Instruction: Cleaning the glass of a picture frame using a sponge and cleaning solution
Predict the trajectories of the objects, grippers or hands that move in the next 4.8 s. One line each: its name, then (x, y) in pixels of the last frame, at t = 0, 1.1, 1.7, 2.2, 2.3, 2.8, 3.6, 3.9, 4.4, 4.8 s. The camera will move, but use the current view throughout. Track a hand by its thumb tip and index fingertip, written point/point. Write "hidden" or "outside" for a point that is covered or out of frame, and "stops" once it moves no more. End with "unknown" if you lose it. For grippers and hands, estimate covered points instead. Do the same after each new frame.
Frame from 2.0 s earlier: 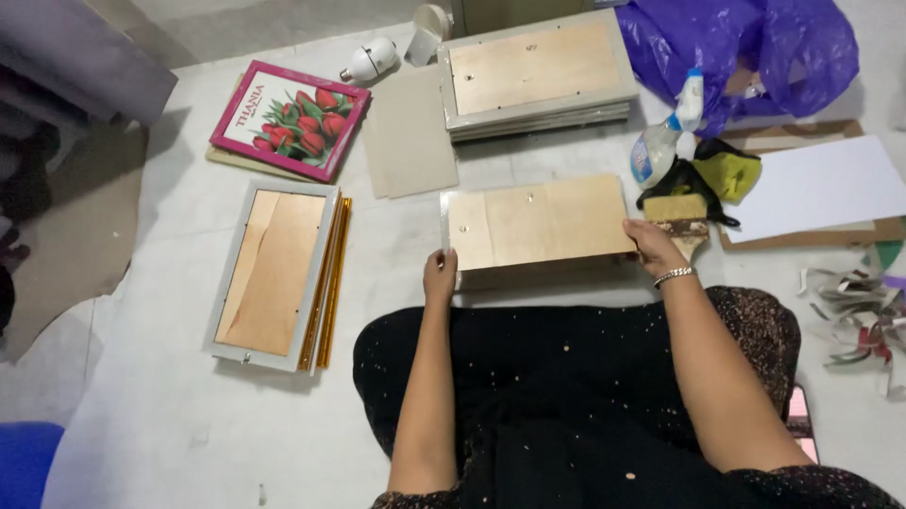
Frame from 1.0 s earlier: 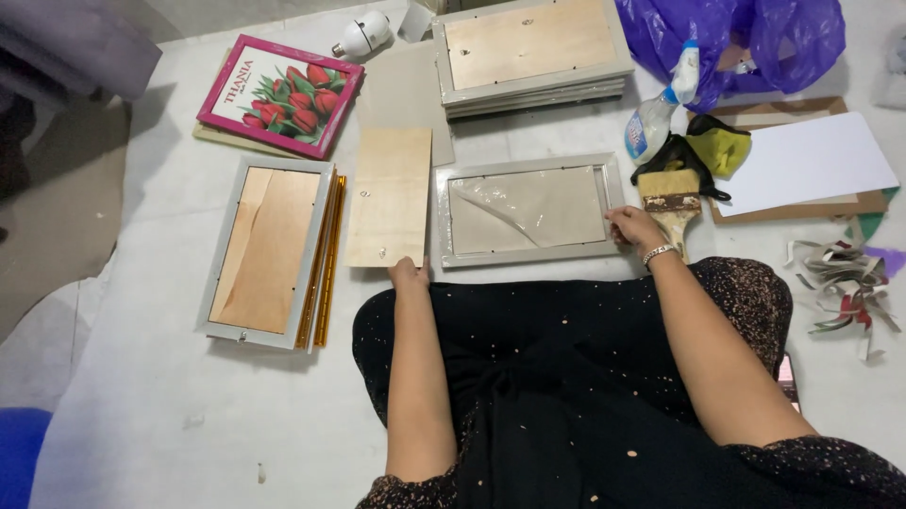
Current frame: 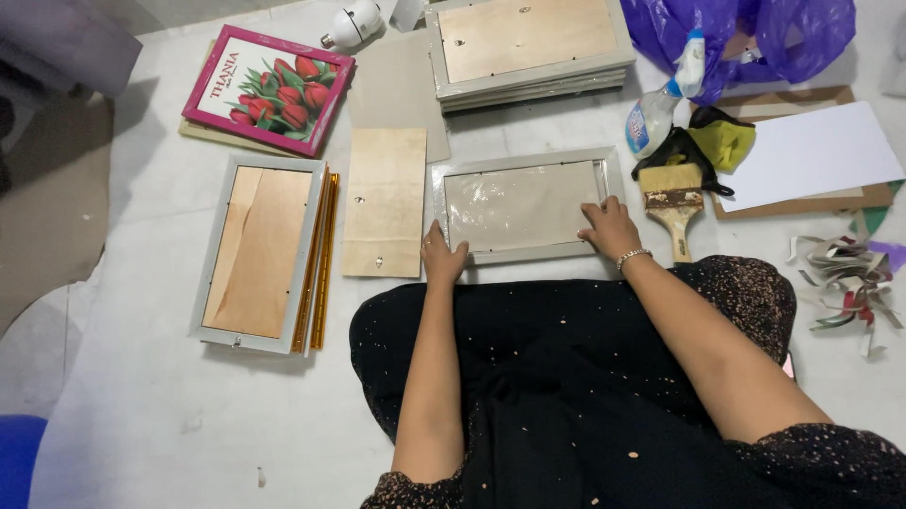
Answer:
clear plastic film: (503, 201) (516, 201) (705, 196) (675, 194) (695, 182) (691, 194) stops
right hand: (579, 234)/(584, 208) (510, 239)/(515, 222) (756, 192)/(769, 189) (653, 211)/(655, 202) (677, 192)/(672, 188) (769, 169)/(800, 158) (847, 114)/(810, 77) (888, 115)/(876, 66) (794, 126)/(771, 87) (771, 146)/(750, 98)

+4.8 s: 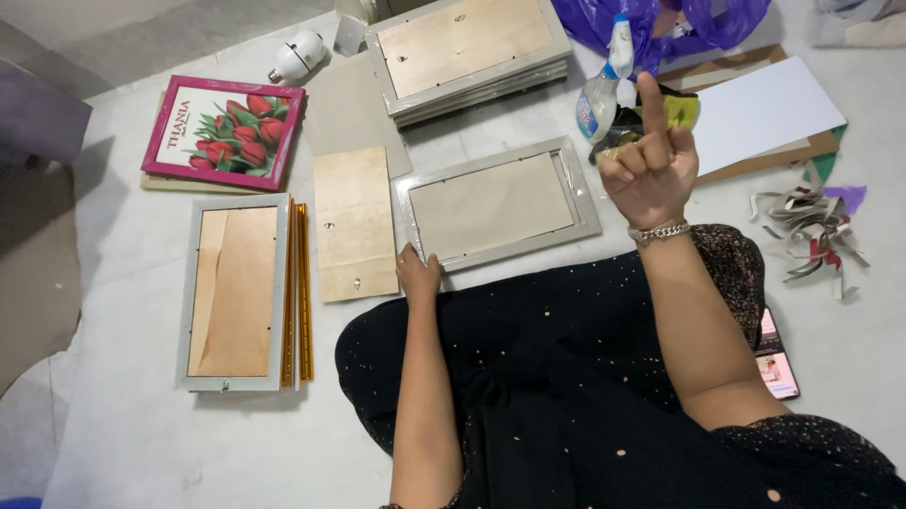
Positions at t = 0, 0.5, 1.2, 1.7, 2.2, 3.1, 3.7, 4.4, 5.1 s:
grey cardboard insert: (490, 205) (490, 205) (490, 205) (490, 205) (490, 205) (491, 199) (501, 197) (351, 166) (346, 144)
left hand: (431, 258)/(407, 247) (432, 250)/(410, 225) (434, 248)/(415, 221) (434, 249)/(416, 223) (431, 257)/(407, 229) (424, 248)/(405, 245) (440, 244)/(432, 242) (374, 246)/(365, 253) (420, 257)/(395, 254)
right hand: (677, 120)/(647, 79) (748, 99)/(735, 44) (721, 110)/(701, 71) (732, 105)/(732, 62) (560, 218)/(549, 202) (570, 200)/(567, 188) (583, 190)/(581, 181) (569, 193)/(565, 190) (568, 222)/(562, 220)

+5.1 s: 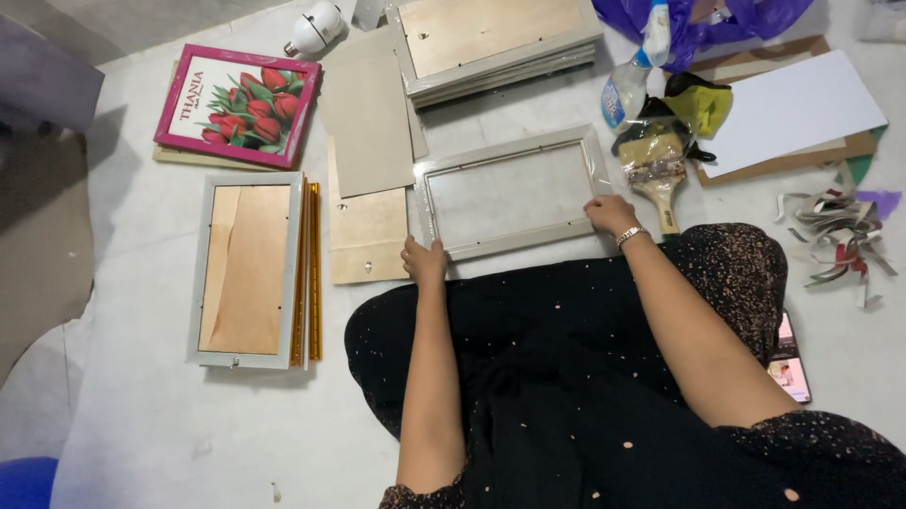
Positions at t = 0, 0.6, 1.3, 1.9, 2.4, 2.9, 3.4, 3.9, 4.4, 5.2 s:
wide wooden paintbrush: (655, 173) (655, 173) (655, 171) (752, 173) (615, 166) (590, 153) (419, 195) (535, 167) (433, 157) (449, 232)
left hand: (437, 241)/(411, 237) (445, 241)/(417, 235) (444, 246)/(418, 239) (440, 249)/(421, 243) (449, 250)/(422, 239) (459, 277)/(428, 237) (456, 280)/(423, 243) (460, 278)/(417, 241) (450, 275)/(416, 239) (447, 270)/(417, 238)
right hand: (591, 211)/(585, 208) (604, 204)/(607, 176) (670, 212)/(685, 201) (783, 164)/(803, 150) (631, 129)/(637, 128) (570, 139)/(585, 144) (413, 193)/(424, 192) (536, 166)/(545, 157) (430, 146)/(439, 158) (458, 222)/(463, 221)

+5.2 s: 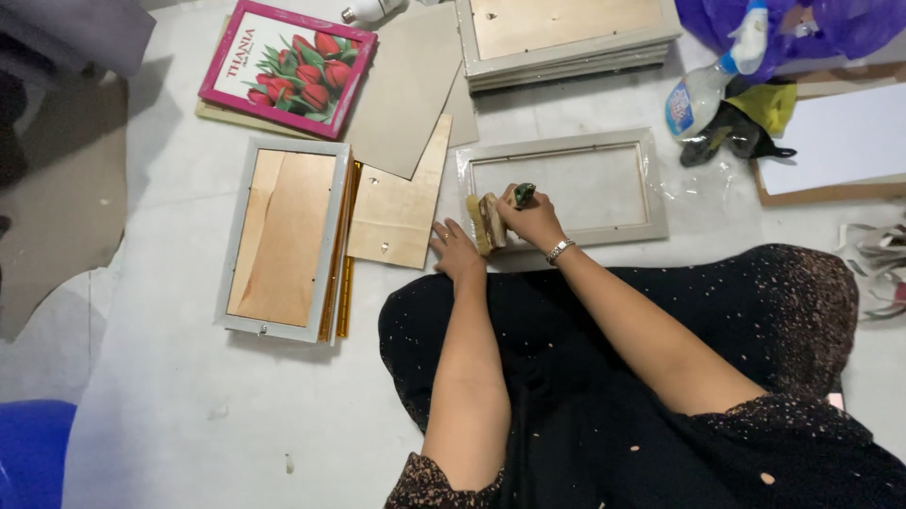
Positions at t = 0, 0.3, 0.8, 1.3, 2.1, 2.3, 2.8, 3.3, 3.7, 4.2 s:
wide wooden paintbrush: (494, 216) (556, 198) (640, 183) (670, 133) (557, 188) (481, 215) (577, 159) (548, 150) (578, 146) (495, 165)
right hand: (497, 207)/(500, 207) (565, 184)/(572, 185) (640, 171)/(642, 170) (660, 123)/(670, 133) (556, 192)/(562, 181) (488, 207)/(494, 202) (566, 158)/(578, 145) (531, 151)/(541, 144) (573, 132)/(580, 134) (487, 156)/(494, 147)

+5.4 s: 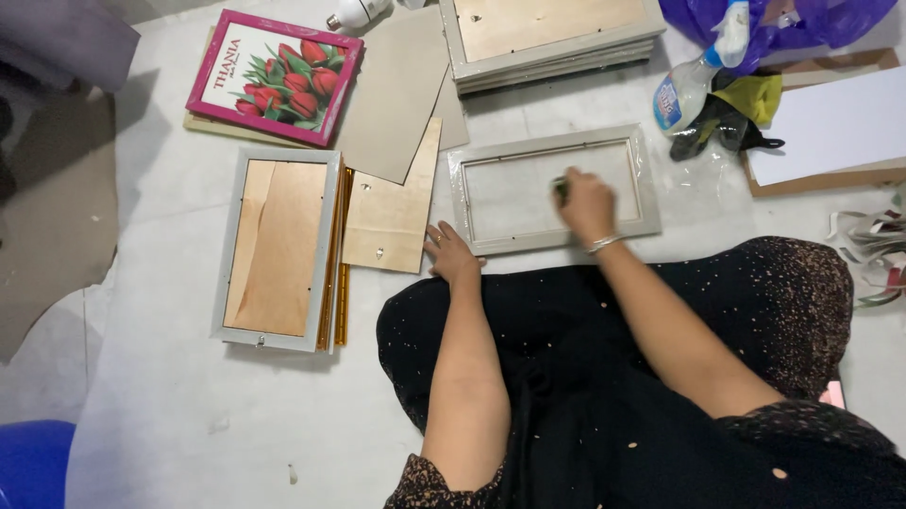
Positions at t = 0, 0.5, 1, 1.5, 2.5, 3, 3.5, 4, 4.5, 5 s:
clear plastic film: (699, 171) (699, 171) (699, 171) (699, 171) (699, 171) (699, 171) (665, 169) (764, 152) (764, 160) (764, 160)
wide wooden paintbrush: (562, 189) (532, 151) (456, 148) (630, 131) (872, 125) (813, 144) (815, 158) stops
clear spray bottle: (689, 83) (689, 83) (689, 83) (689, 83) (689, 83) (689, 83) (689, 83) (689, 83) (689, 83) (707, 58)
right hand: (556, 191)/(567, 182) (556, 155)/(559, 157) (474, 177)/(479, 164) (592, 156)/(591, 147) (808, 129)/(807, 127) (698, 183)/(698, 169) (631, 192)/(628, 188) (686, 158)/(699, 143) (713, 112)/(725, 95) (701, 49)/(735, 26)

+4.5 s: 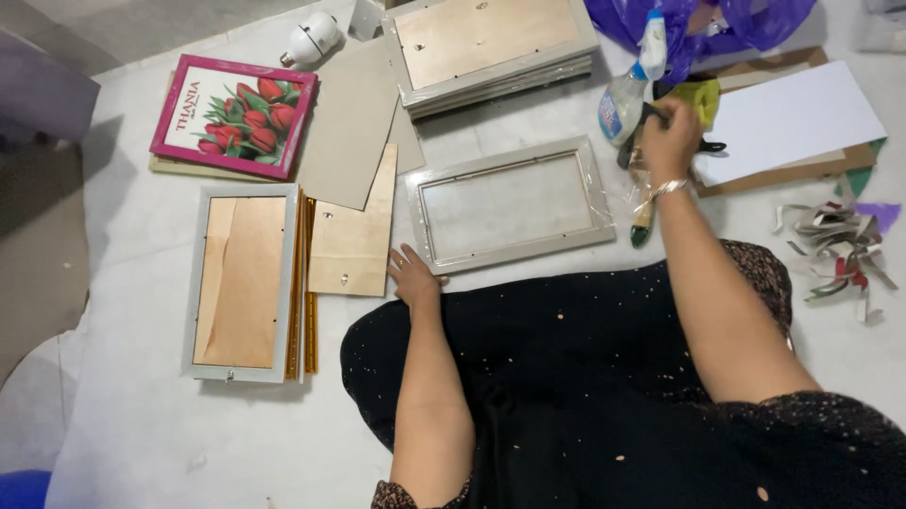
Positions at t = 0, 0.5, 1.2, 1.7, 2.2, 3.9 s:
clear spray bottle: (626, 96) (636, 74) (599, 210) (610, 195) (611, 84) (622, 103)
yellow and black sponge cloth: (691, 110) (691, 110) (691, 110) (691, 110) (691, 110) (843, 60)
right hand: (649, 123)/(657, 107) (630, 66)/(657, 43) (543, 195)/(561, 205) (567, 145)/(582, 134) (620, 46)/(648, 42) outside

